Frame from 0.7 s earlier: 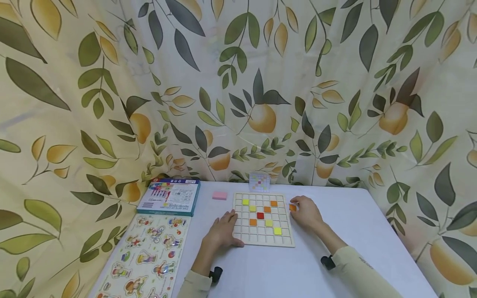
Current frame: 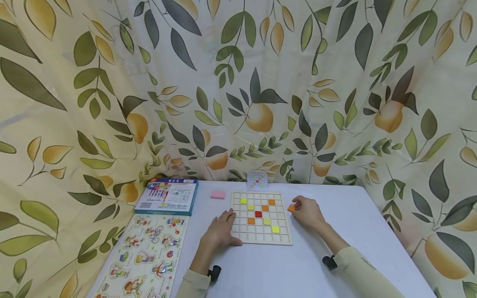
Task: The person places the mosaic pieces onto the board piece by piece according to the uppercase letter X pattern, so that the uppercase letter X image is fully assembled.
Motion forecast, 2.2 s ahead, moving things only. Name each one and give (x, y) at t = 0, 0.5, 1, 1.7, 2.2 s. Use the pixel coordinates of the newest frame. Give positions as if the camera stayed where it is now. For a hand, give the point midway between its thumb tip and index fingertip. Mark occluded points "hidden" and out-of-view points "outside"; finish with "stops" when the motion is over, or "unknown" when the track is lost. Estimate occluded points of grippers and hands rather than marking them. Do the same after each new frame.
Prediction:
orange square mosaic piece: (291, 208) (281, 210) (265, 215) (245, 225) (243, 227)
right hand: (301, 207) (292, 207) (275, 212) (255, 223) (253, 225)

